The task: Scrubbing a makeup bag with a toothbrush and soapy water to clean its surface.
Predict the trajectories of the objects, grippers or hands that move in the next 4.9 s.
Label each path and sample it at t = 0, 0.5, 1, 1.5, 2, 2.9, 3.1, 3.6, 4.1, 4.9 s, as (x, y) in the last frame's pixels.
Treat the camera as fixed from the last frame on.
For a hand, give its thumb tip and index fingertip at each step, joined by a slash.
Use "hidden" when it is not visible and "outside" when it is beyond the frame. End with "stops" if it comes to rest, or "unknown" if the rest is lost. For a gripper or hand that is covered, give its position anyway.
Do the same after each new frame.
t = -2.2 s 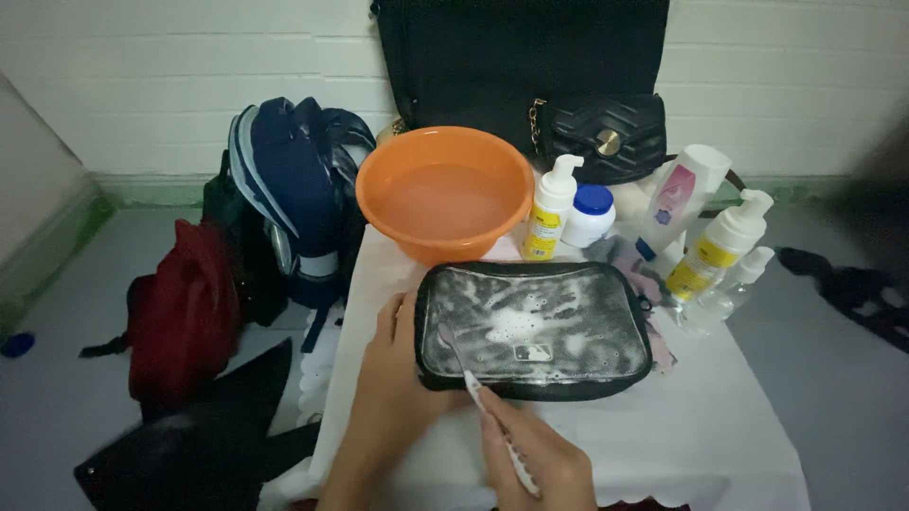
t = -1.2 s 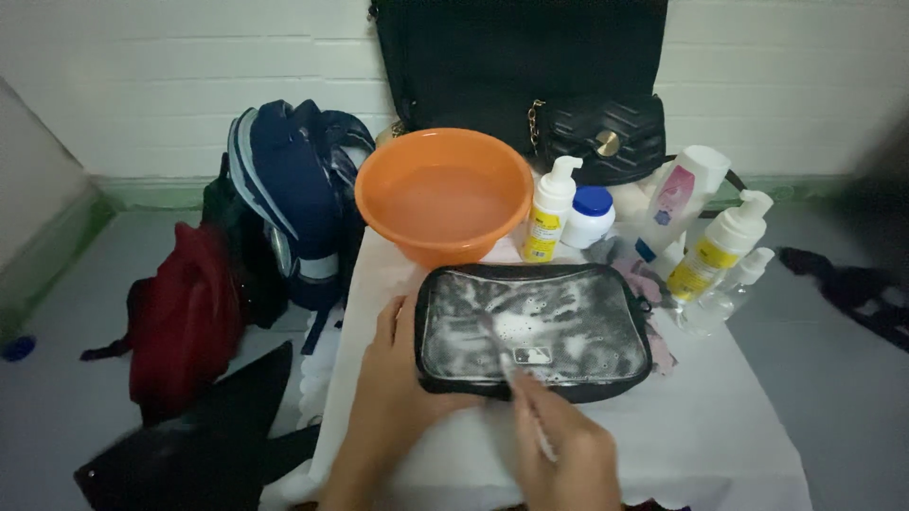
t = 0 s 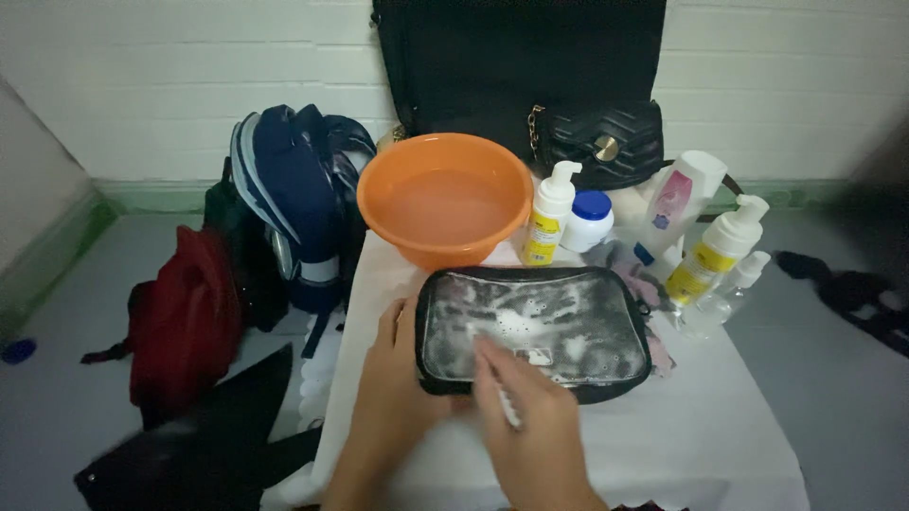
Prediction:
white and pink toothbrush: (490, 358) (550, 355) (545, 350) (623, 348) (569, 376) (642, 387) (618, 392) (644, 385) (572, 389) (563, 382)
left hand: (476, 392)/(421, 286) (492, 406)/(431, 292) stops
right hand: (477, 382)/(479, 345) (546, 380)/(552, 348) (543, 372)/(547, 349) (624, 370)/(625, 342) (571, 402)/(570, 368) (634, 412)/(641, 387) (633, 381)/(637, 435) (642, 411)/(641, 374) (572, 416)/(570, 389) (567, 409)/(563, 383)

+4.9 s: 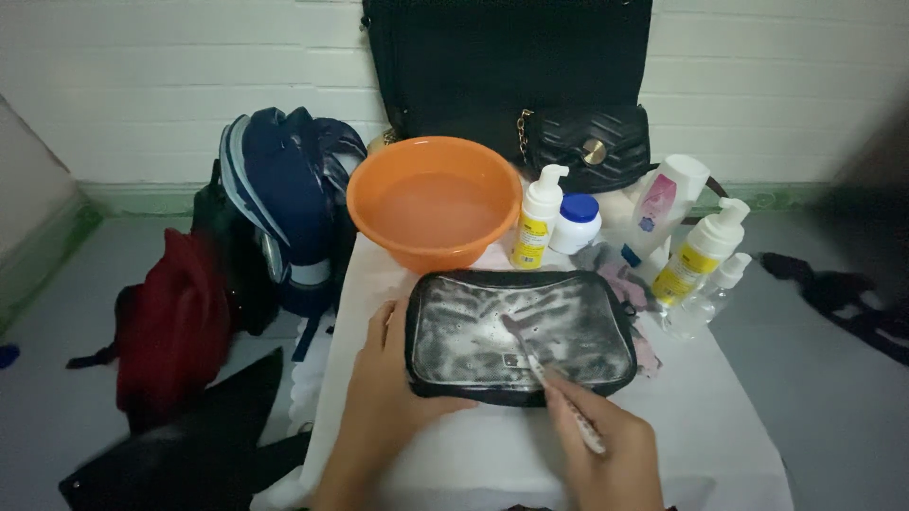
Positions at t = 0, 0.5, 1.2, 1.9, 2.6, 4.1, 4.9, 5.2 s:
white and pink toothbrush: (550, 385) (568, 360) (567, 389) (606, 423) (597, 427) (575, 434) (574, 429) (585, 421)
right hand: (553, 411)/(550, 385) (570, 386)/(572, 365) (570, 417)/(569, 383) (608, 446)/(603, 421) (624, 427)/(625, 440) (578, 460)/(564, 433) (578, 458)/(567, 433) (590, 447)/(582, 422)

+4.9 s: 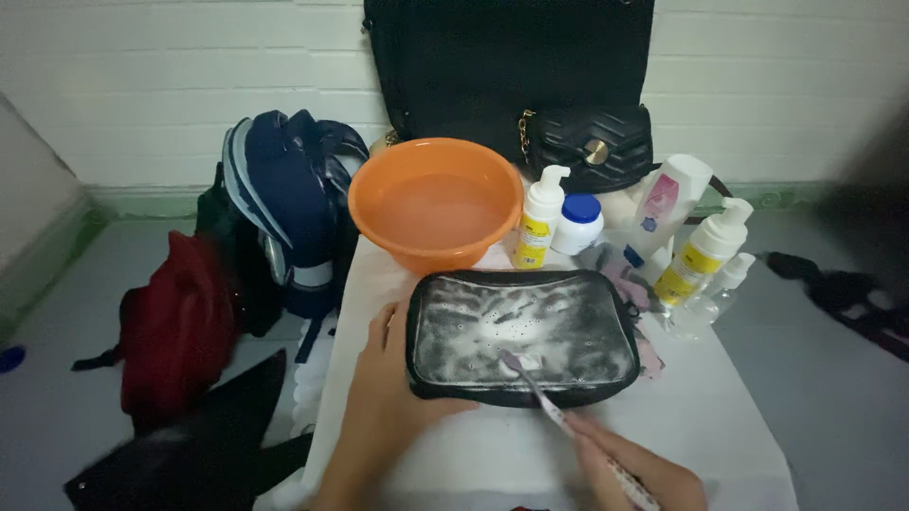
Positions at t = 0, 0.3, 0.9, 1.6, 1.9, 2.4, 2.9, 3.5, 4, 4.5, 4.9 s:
white and pink toothbrush: (575, 431) (586, 423) (597, 423) (605, 434) (598, 430) (589, 429) (589, 427) (583, 425) (590, 435) (607, 426) (591, 428)
right hand: (579, 460)/(568, 435) (591, 449)/(583, 424) (603, 459)/(592, 421) (603, 449)/(598, 430) (606, 466)/(591, 430) (606, 470)/(587, 419) (609, 464)/(591, 418) (592, 452)/(583, 430) (597, 459)/(579, 432) (615, 460)/(605, 427) (606, 466)/(590, 428)

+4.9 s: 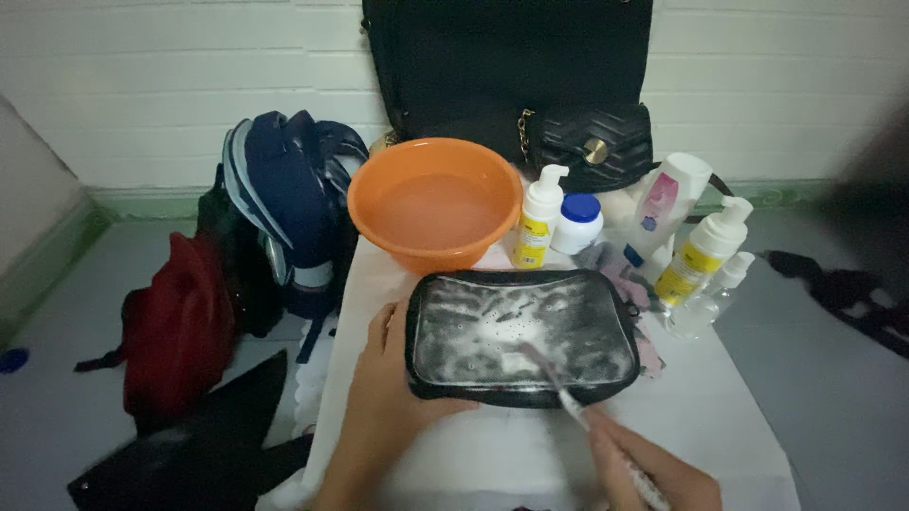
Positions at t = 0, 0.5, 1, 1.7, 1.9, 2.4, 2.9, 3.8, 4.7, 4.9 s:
white and pink toothbrush: (589, 426) (578, 431) (574, 435) (608, 430) (614, 432) (600, 441) (591, 437) (609, 434) (583, 421) (599, 422)
right hand: (604, 463)/(588, 425) (578, 451)/(567, 434) (578, 457)/(562, 430) (612, 453)/(605, 438) (618, 455)/(610, 434) (622, 476)/(593, 428) (610, 459)/(594, 439) (616, 449)/(604, 433) (589, 444)/(583, 426) (613, 446)/(593, 426)

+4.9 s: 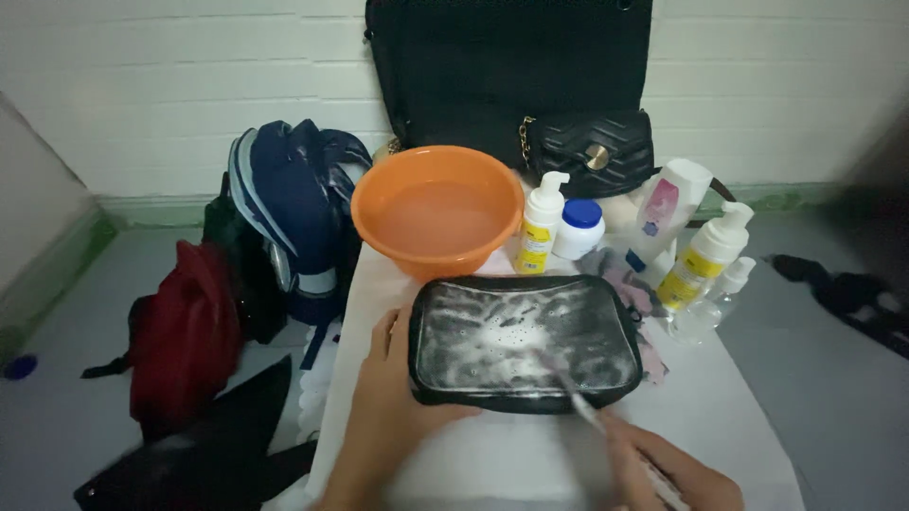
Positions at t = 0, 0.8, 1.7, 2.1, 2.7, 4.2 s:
white and pink toothbrush: (604, 431) (596, 438) (640, 444) (666, 438) (662, 430) (626, 454)
right hand: (619, 455)/(598, 435) (625, 479)/(603, 445) (656, 489)/(634, 483) (677, 503)/(670, 459) (679, 464)/(674, 451) (632, 489)/(622, 455)

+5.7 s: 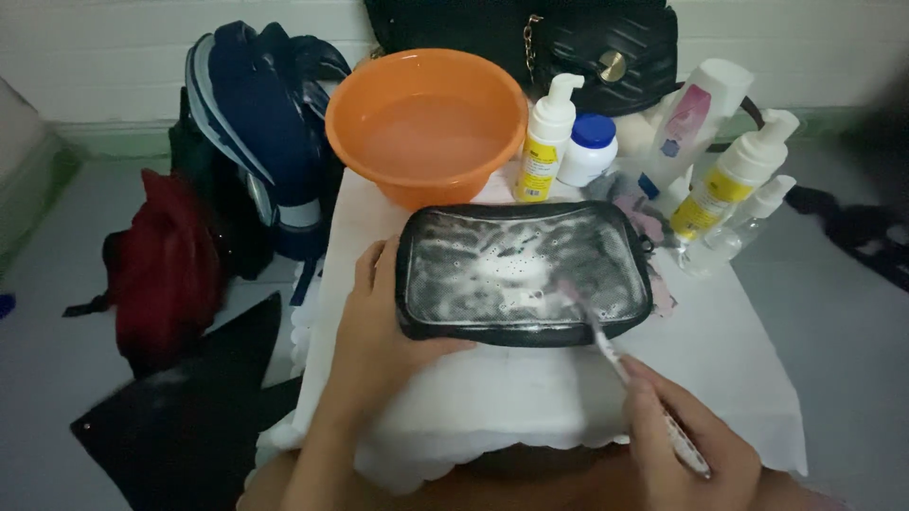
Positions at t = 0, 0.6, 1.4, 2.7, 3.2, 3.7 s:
white and pink toothbrush: (628, 378) (587, 373) (451, 315) (387, 271) (354, 248) (342, 250)
left hand: (474, 347)/(406, 236) (476, 352)/(420, 239) (460, 363)/(446, 295) (373, 277)/(392, 275) (319, 246)/(352, 250) (306, 244)/(337, 251)
right hand: (635, 401)/(627, 374) (588, 406)/(592, 367) (418, 355)/(428, 320) (705, 234)/(664, 256) (697, 232)/(661, 267) (693, 235)/(658, 266)

